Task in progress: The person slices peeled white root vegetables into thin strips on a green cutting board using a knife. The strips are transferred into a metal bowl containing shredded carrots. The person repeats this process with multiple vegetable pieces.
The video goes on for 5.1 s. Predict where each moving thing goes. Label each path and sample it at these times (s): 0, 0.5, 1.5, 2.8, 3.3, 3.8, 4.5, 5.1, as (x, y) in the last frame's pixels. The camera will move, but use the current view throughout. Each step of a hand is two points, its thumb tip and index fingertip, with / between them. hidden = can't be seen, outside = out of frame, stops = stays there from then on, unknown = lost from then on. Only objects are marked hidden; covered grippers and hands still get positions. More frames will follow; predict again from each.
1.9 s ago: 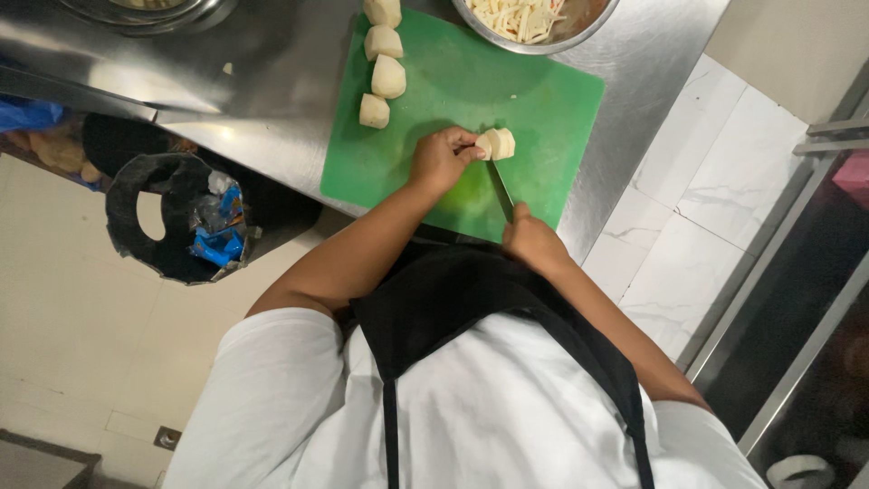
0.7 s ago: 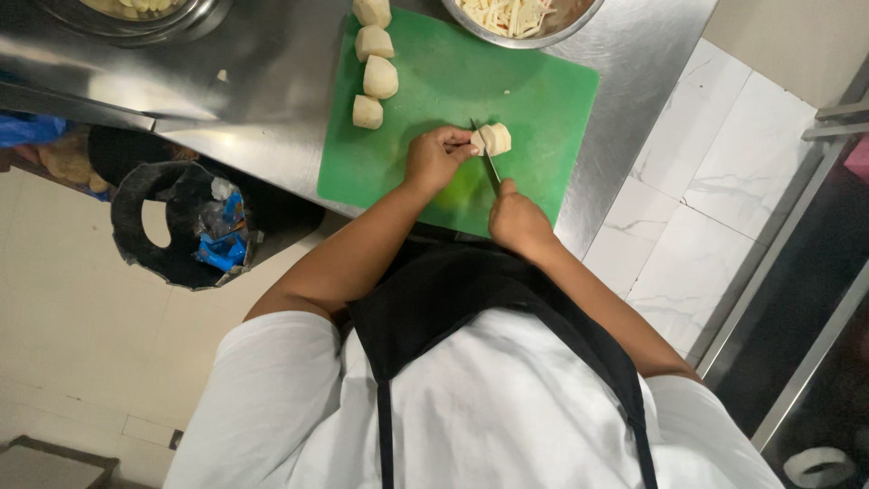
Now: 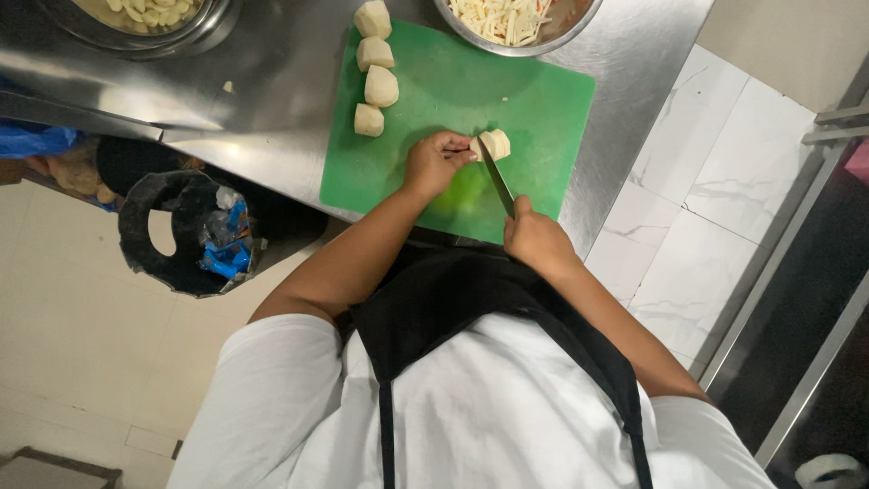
kitchen knife with orange handle: (504, 192) (492, 182) (499, 192) (494, 194) (490, 185) (508, 220) (552, 242) (536, 218)
left hand: (474, 155)/(469, 143) (474, 156)/(470, 144) (473, 155)/(468, 144) (472, 155)/(468, 146) (472, 154)/(467, 145) (476, 154)/(469, 139) (470, 159)/(504, 147) (473, 161)/(485, 147)
right hand: (508, 220)/(524, 215) (495, 209)/(508, 205) (503, 220)/(517, 214) (498, 221)/(513, 218) (493, 215)/(505, 210) (516, 243)/(523, 237) (556, 263)/(559, 268) (539, 240)/(546, 237)

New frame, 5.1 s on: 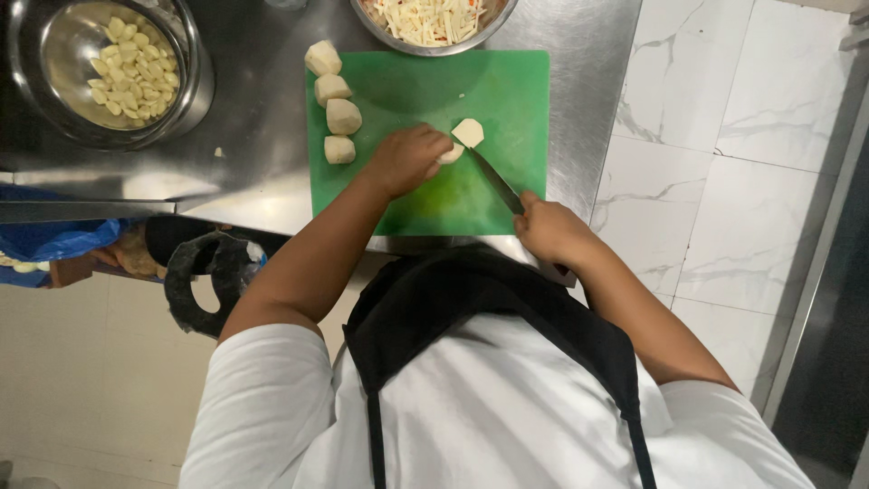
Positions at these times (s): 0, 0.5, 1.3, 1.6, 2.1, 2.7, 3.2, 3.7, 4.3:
kitchen knife with orange handle: (511, 198) (513, 179) (490, 180) (490, 179) (490, 177) (486, 173) (481, 173) (480, 166) (473, 160)
left hand: (438, 163)/(445, 146) (427, 150)/(419, 139) (455, 167)/(448, 135) (459, 168)/(448, 131) (465, 168)/(448, 128) (458, 149)/(445, 143) stops
right hand: (518, 219)/(528, 214) (520, 204)/(528, 194) (499, 208)/(503, 195) (499, 206)/(504, 194) (497, 204)/(503, 193) (493, 196)/(507, 194) (488, 198)/(502, 199) (488, 193)/(502, 188) (479, 184)/(491, 182)

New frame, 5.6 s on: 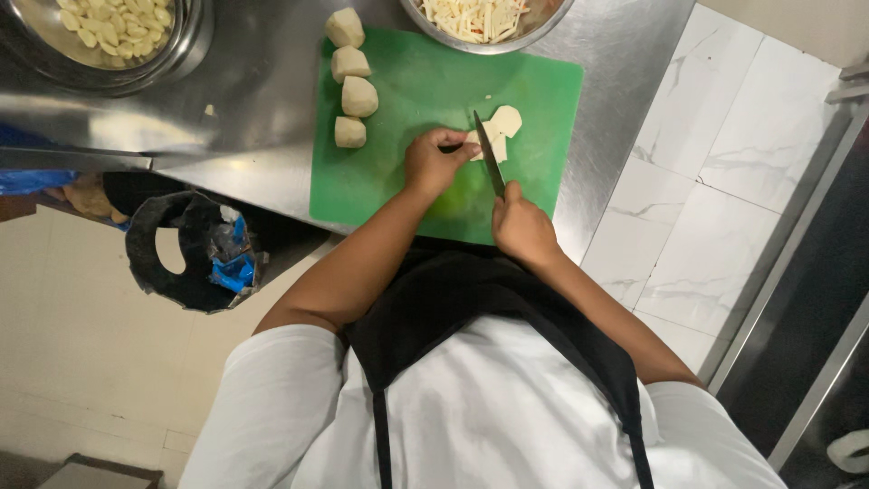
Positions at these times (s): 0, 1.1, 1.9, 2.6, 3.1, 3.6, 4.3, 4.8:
kitchen knife with orange handle: (496, 175) (483, 168) (481, 165) (477, 164) (480, 169) (478, 164) (555, 206) (487, 221)
sliced white root vegetable piece: (486, 144) (486, 146) (487, 148) (483, 146) (485, 147) (487, 147) (499, 149) (506, 137)
left hand: (478, 148)/(465, 139) (472, 150)/(460, 141) (470, 149)/(461, 142) (464, 145)/(460, 144) (464, 148)/(459, 146) (463, 148)/(459, 144) (492, 178)/(500, 135) (507, 116)/(523, 107)
right hand: (497, 201)/(510, 199) (484, 192)/(497, 189) (483, 190)/(494, 187) (479, 191)/(492, 189) (483, 194)/(495, 192) (483, 188)/(493, 173) (577, 250)/(573, 213) (502, 241)/(497, 225)

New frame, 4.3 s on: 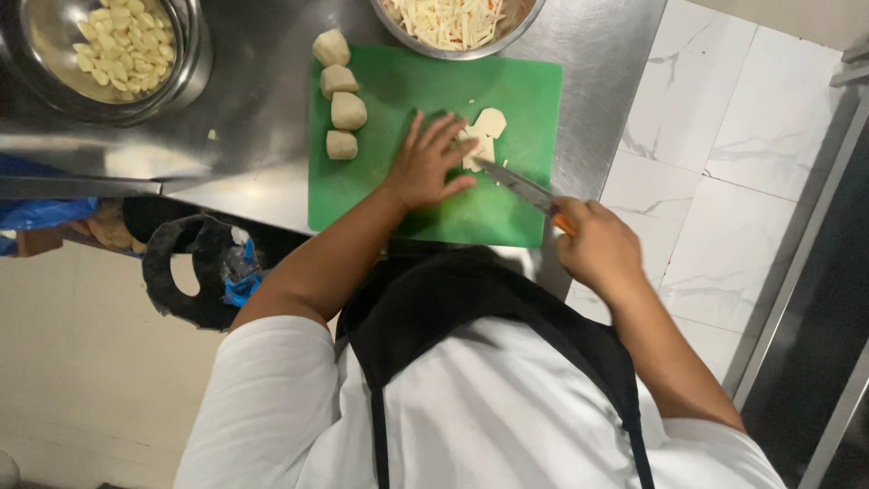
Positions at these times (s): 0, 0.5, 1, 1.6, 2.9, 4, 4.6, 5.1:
kitchen knife with orange handle: (538, 198) (477, 221) (502, 165) (481, 171) (466, 165) (462, 166) stops
flat white root vegetable slice: (490, 122) (491, 123) (452, 126) (452, 148) stops
left hand: (476, 179)/(479, 137) (487, 120)/(502, 111) (458, 130)/(447, 112) (441, 151)/(433, 144) stops
right hand: (564, 239)/(556, 204) (494, 239)/(488, 225) (510, 187)/(515, 177) (488, 198)/(501, 195) (469, 191)/(482, 188) (465, 193)/(478, 188) stops

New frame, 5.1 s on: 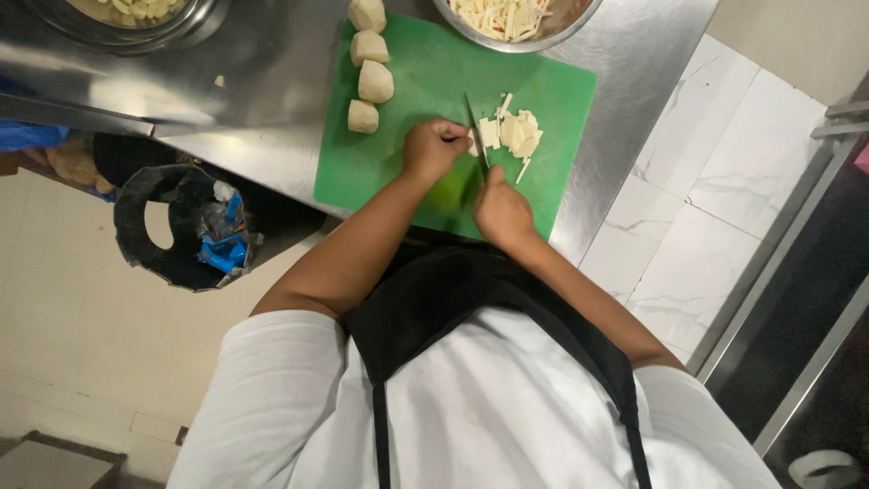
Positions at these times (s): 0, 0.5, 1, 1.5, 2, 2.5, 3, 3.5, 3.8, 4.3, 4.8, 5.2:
kitchen knife with orange handle: (482, 156) (486, 156) (486, 165) (484, 157) (482, 157) (534, 195) (588, 239) (574, 227) (570, 228) (572, 219) (551, 205) (570, 182)
sliced white root vegetable piece: (520, 133) (520, 133) (520, 133) (520, 133) (520, 133) (520, 137) (534, 144) (508, 164) (521, 149) outside outside outside
left hand: (469, 142)/(463, 134) (466, 143)/(463, 135) (467, 145)/(460, 135) (466, 144)/(461, 135) (467, 142)/(463, 133) (501, 198)/(522, 148) (530, 170)/(549, 143) (521, 171)/(516, 162) (533, 154)/(532, 144) outside outside outside
right hand: (480, 184)/(495, 182) (484, 184)/(499, 182) (485, 193)/(498, 190) (483, 184)/(496, 181) (482, 180)/(494, 176) (553, 236)/(562, 191) (589, 283)/(599, 251) (579, 269)/(584, 236) (572, 270)/(576, 239) (569, 254)/(576, 226) (557, 244)/(558, 214) (568, 211)/(572, 192)

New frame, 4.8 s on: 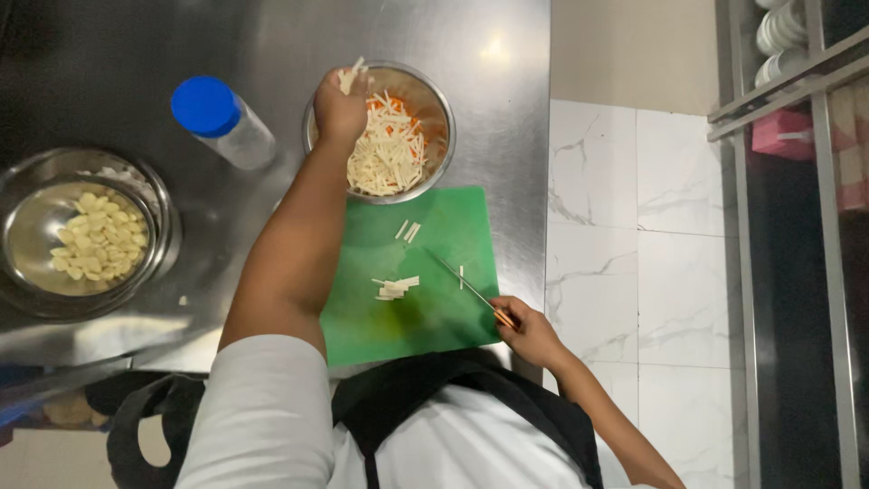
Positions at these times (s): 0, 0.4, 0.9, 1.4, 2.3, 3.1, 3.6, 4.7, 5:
kitchen knife with orange handle: (483, 299) (490, 274) (485, 265) (459, 291) (427, 221) (478, 284) (477, 290) (469, 290) (469, 292)
small bunch of white vegetable strips: (395, 288) (395, 288) (395, 288) (388, 277) (379, 150) hidden hidden hidden hidden
left hand: (367, 73)/(353, 70) (376, 82)/(364, 80) (371, 122)/(365, 109) (401, 278)/(398, 256) (380, 180)/(358, 145) (384, 265)/(387, 260) (374, 251)/(373, 247) (317, 224)/(320, 214) (324, 264)/(316, 240)
right hand: (503, 330)/(493, 303) (498, 299)/(496, 280) (492, 285)/(491, 273) (465, 309)/(467, 279) (433, 243)/(439, 204) (481, 305)/(489, 276) (481, 311)/(488, 281) (472, 310)/(478, 280) (474, 313)/(481, 284)

